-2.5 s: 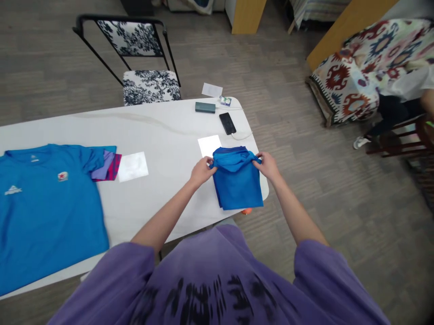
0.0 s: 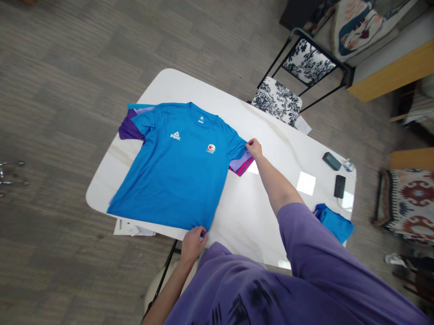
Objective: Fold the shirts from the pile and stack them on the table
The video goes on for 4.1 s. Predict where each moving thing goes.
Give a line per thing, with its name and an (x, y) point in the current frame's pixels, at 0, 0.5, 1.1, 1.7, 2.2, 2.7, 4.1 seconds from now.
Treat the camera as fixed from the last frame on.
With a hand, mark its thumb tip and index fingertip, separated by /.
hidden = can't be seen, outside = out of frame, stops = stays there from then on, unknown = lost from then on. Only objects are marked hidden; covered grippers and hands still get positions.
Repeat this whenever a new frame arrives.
blue T-shirt with white logos: (180, 167) (181, 167) (214, 185) (268, 203) stops
left hand: (205, 234)/(206, 235) (209, 238)/(210, 240) (252, 257)/(253, 258) (316, 272)/(317, 274) (291, 246)/(285, 229) (293, 205)/(288, 191) (285, 178)/(279, 163)
right hand: (247, 145)/(248, 144) (255, 148)/(254, 146) (289, 170)/(288, 168) (338, 193)/(337, 190) (309, 247)/(317, 232) (312, 204)/(316, 194) (308, 193)/(322, 186)

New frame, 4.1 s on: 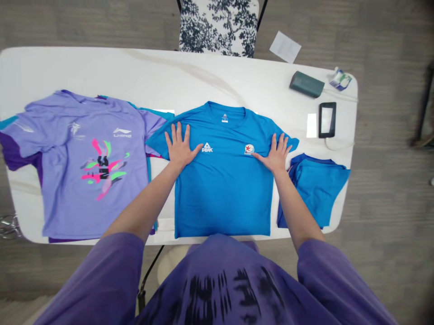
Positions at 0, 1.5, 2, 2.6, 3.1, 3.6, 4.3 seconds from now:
left hand: (204, 146)/(188, 126) (218, 208)/(212, 191) (218, 206)/(212, 190) (218, 208)/(211, 193) (201, 220)/(191, 203) (197, 235)/(185, 216) (143, 160)/(137, 154)
right hand: (255, 153)/(275, 134) (279, 153)/(287, 142) (272, 150)/(282, 135) (263, 167)/(277, 153) (247, 212)/(258, 201) (251, 228)/(264, 218) (165, 255)/(172, 250)

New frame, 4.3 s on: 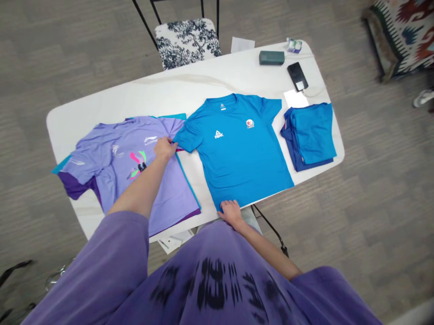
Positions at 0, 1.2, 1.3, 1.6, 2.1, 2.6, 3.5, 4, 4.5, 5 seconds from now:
blue T-shirt with white logos: (240, 151) (252, 147) (253, 146) (255, 146) (265, 144) (267, 143) (244, 149) (251, 156) (253, 159) (262, 175)
left hand: (178, 144)/(172, 143) (241, 112)/(237, 112) (242, 126)/(240, 122) (255, 123)/(251, 120) (296, 97)/(297, 97) (293, 89)/(291, 89) (259, 159)/(260, 149) (260, 208)/(260, 204) (262, 217)/(261, 214) (262, 232)/(260, 227)
right hand: (219, 212)/(222, 208) (275, 195)/(275, 192) (272, 194)/(271, 191) (278, 188)/(277, 186) (311, 173)/(310, 172) (309, 177)/(307, 178) (276, 191)/(273, 185) (293, 196)/(287, 192) (294, 200)/(290, 199) (315, 209)/(310, 207)

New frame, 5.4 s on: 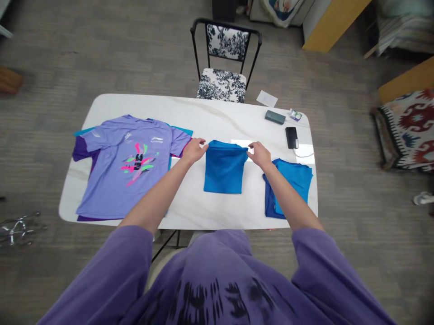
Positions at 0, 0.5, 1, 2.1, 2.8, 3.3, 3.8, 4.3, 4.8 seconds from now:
blue T-shirt with white logos: (225, 167) (225, 164) (224, 166) (283, 227) (302, 190) (290, 183) stops
left hand: (208, 147)/(206, 145) (217, 154)/(216, 150) (214, 150)/(211, 149) (270, 234)/(265, 228) (286, 211)/(285, 201) (216, 253)/(213, 248) (152, 218)/(151, 214) (145, 212)/(146, 211) (142, 207)/(146, 207)
right hand: (249, 152)/(249, 148) (238, 158)/(239, 155) (243, 154)/(243, 152) (337, 250)/(332, 242) (310, 196)/(315, 183) (297, 195)/(299, 183) (236, 193)/(237, 195) (171, 150)/(174, 149) (172, 135)/(175, 134)

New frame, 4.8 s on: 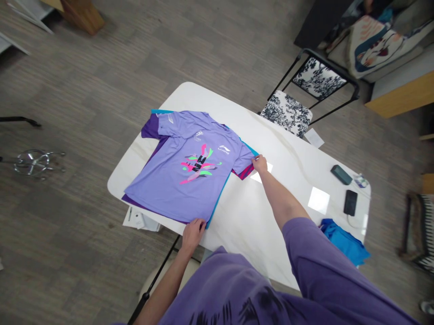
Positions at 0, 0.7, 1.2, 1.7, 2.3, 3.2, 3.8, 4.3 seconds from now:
lavender printed T-shirt: (190, 167) (202, 174) (249, 198) (268, 206) stops
left hand: (205, 224)/(206, 224) (225, 244)/(225, 246) (297, 275)/(298, 276) (323, 278)/(321, 273) (265, 248)/(263, 243) (281, 189)/(275, 176) (281, 186)/(280, 173) (272, 228)/(276, 210)
right hand: (253, 159)/(255, 158) (278, 170)/(281, 171) (331, 197)/(331, 196) unknown

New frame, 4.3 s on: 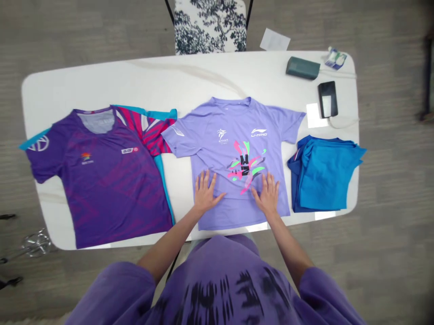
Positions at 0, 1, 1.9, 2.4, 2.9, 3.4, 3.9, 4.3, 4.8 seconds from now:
lavender printed T-shirt: (237, 163) (240, 166) (238, 171) (249, 165) (256, 166) (260, 172) (267, 173) (252, 170) (243, 172)
right hand: (253, 189)/(263, 174) (196, 237)/(201, 232) (212, 256)/(210, 254) (265, 233)/(264, 228) (275, 225)/(275, 220) (308, 220)/(309, 217) (307, 228)/(305, 226) (269, 236)/(267, 236) (259, 223)/(266, 210)

